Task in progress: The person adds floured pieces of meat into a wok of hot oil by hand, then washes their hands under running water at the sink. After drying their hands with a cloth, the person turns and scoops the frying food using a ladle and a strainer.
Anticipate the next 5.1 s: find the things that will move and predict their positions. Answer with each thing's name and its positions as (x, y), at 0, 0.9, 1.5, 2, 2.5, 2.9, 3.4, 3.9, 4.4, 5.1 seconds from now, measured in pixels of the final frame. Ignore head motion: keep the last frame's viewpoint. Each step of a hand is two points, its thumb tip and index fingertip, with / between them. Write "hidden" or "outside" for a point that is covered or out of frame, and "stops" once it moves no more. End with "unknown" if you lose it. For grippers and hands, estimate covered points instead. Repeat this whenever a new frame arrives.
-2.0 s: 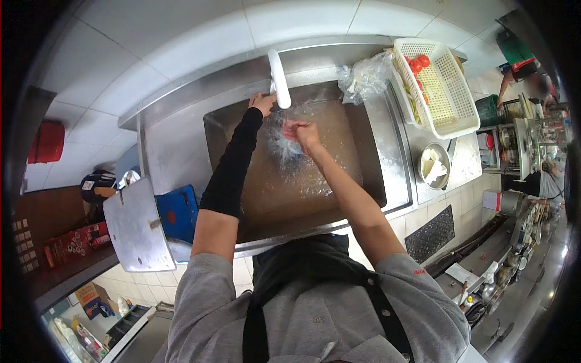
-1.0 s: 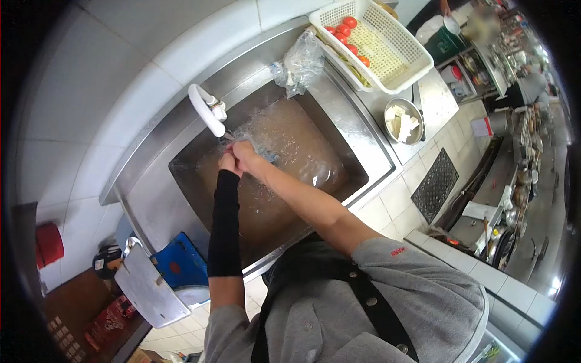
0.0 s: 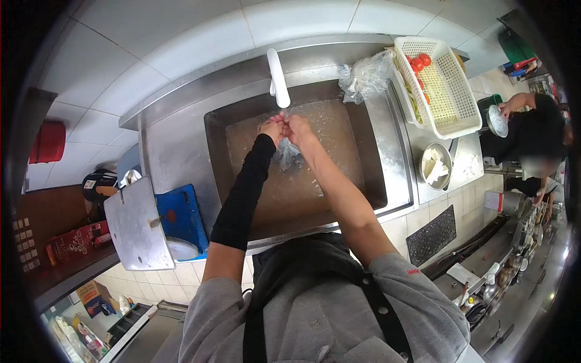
clear plastic bag of fish: (289, 154) (289, 154) (289, 154) (289, 154) (289, 154) (289, 154) (289, 154) (278, 140) (283, 142) (263, 178)
left hand: (283, 121)/(283, 117) (285, 121)/(286, 123) (277, 123)/(277, 121) (267, 174)/(262, 173) (261, 201)/(248, 195) (282, 122)/(279, 122) (263, 162)/(258, 166) (246, 220)/(244, 212) (254, 222)/(252, 213) (233, 235)/(230, 225)
right hand: (284, 113)/(277, 116) (290, 119)/(291, 120) (278, 118)/(274, 122) (285, 126)/(283, 129) (280, 107)/(278, 109) (285, 108)/(283, 109) (286, 147)/(288, 145) (285, 148)/(289, 146) (277, 155)/(282, 154) (267, 158)/(268, 160)

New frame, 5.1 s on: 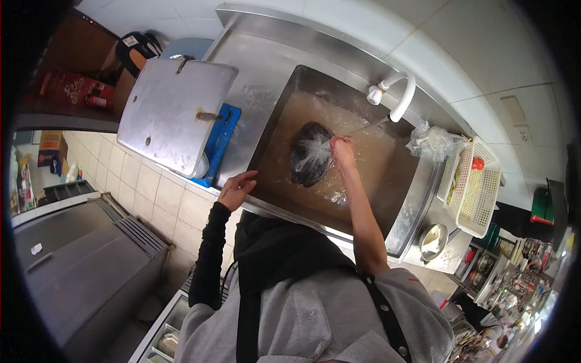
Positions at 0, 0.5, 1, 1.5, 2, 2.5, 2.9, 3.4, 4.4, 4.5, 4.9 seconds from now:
clear plastic bag of fish: (310, 154) (308, 147) (288, 88) (246, 65) (246, 65) (246, 65) (246, 65) (246, 65) (246, 65) (246, 65) hidden
white tap handle: (375, 94) (375, 94) (375, 94) (375, 94) (375, 94) (375, 94) (375, 94) (375, 95) (390, 111) stops
left hand: (255, 184)/(256, 173) (238, 191)/(239, 180) (246, 190)/(247, 177) (260, 189)/(260, 176) (338, 144)/(333, 135) (364, 129)/(361, 129) (364, 127)/(358, 124) (367, 103)/(357, 101) (368, 226)/(369, 225) (400, 256)/(404, 249) (443, 299)/(456, 289)
right hand: (331, 142)/(332, 145) (330, 125)/(326, 130) (291, 15)/(301, 19) (309, 84)/(307, 74) (367, 117)/(362, 115) (373, 118)/(368, 116) (371, 123)/(371, 125) (367, 127)/(365, 127) (422, 263)/(430, 252) (440, 279)/(454, 273) (401, 319)/(402, 321)

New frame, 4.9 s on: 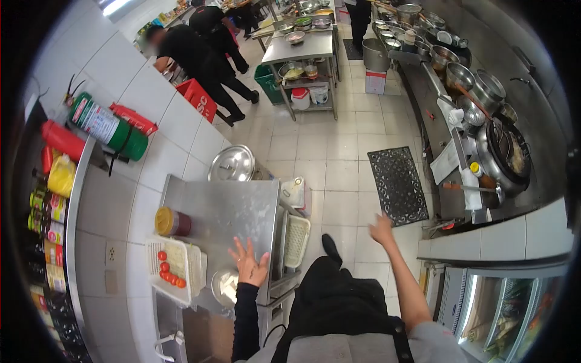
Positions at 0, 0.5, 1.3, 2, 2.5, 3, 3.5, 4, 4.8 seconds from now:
white cloth: (445, 163) (445, 163) (445, 163) (433, 161) (435, 159) (436, 162) (443, 167) (447, 164) (444, 182)
left hand: (267, 256)/(248, 239) (315, 147)/(306, 130) (376, 124)/(374, 118) (423, 137)/(420, 133) (436, 139)/(436, 140) (435, 141)/(429, 144) (441, 154)/(440, 158) (444, 158)/(445, 160) (445, 158)/(447, 159)
right hand: (367, 228)/(374, 215) (416, 263)/(414, 264) (429, 157)/(428, 162) (424, 142)/(423, 145) (436, 131)/(432, 134) (433, 144)/(430, 147) (454, 142)/(445, 145) (448, 138)/(441, 139) (460, 168)/(454, 162)

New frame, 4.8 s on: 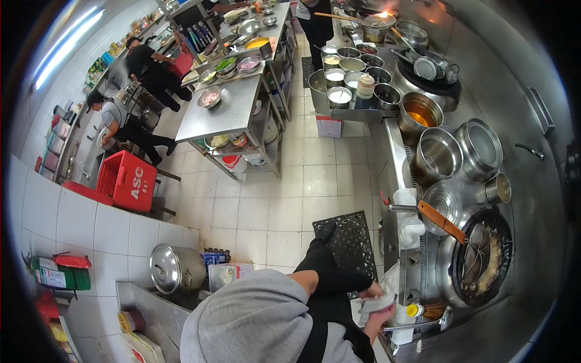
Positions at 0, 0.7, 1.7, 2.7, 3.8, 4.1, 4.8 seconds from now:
white cloth: (381, 298) (387, 292) (390, 293) (394, 280) (385, 283) (384, 286) (385, 280)
left hand: (373, 300)/(378, 297) (381, 307)/(385, 303) (384, 309)/(386, 303) (383, 293)/(379, 286) (375, 285)/(370, 282) (367, 279)/(363, 277) (372, 284)/(370, 283)
right hand: (396, 303)/(391, 292) (387, 300)/(388, 294) (391, 308)/(388, 302) (395, 282)/(389, 281) (371, 289)/(375, 289) (378, 292)/(375, 294) (389, 287)/(387, 283)

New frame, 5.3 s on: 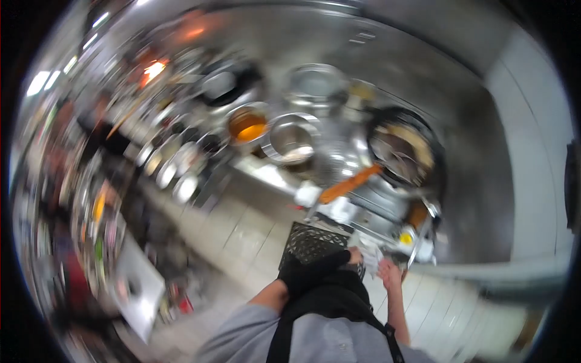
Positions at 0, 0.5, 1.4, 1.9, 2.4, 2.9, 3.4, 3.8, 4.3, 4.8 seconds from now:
long steel ladle: (420, 238) (422, 239) (447, 173) (441, 155) (441, 168) (440, 163) (435, 165) (436, 170) (441, 184) (442, 186)
left hand: (355, 265)/(353, 264) (338, 250)/(339, 243) (344, 200)/(351, 179) (339, 199)/(347, 184) (338, 198)/(346, 180) (382, 224)/(394, 207) (390, 242)/(401, 229) (390, 248)/(400, 235) (388, 248)/(396, 236) (381, 249)/(385, 239)
right hand: (388, 263)/(383, 261) (398, 281)/(407, 282) (440, 215)/(443, 207) (439, 187)/(441, 183) (441, 211)/(443, 202) (437, 200)/(439, 193) (435, 203)/(436, 197) (433, 202)/(433, 197) (440, 224)/(443, 215) (440, 226)/(444, 217)

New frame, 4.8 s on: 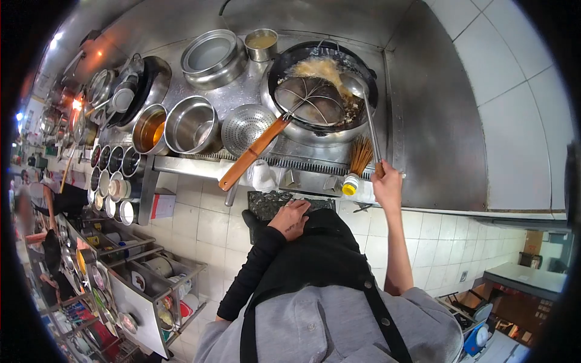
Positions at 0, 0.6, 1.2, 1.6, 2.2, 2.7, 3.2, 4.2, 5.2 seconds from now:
long steel ladle: (369, 123) (372, 124) (375, 114) (375, 124) (373, 122) (368, 114) (370, 116) (354, 96) (322, 102)
left hand: (305, 219)/(308, 206) (302, 221)/(304, 208) (293, 216)/(295, 204) (298, 218)/(300, 205) (300, 217)/(302, 204) (296, 218)/(296, 205) (297, 215)/(298, 201) (236, 182)/(237, 154) (312, 227)/(315, 215)
right hand: (377, 175)/(382, 161) (374, 161)/(374, 160) (380, 166)/(381, 157) (378, 175)/(380, 170) (381, 183)/(380, 179) (375, 175)/(381, 159) (376, 178)/(384, 163) (368, 140)/(369, 134) (353, 136)/(350, 120)

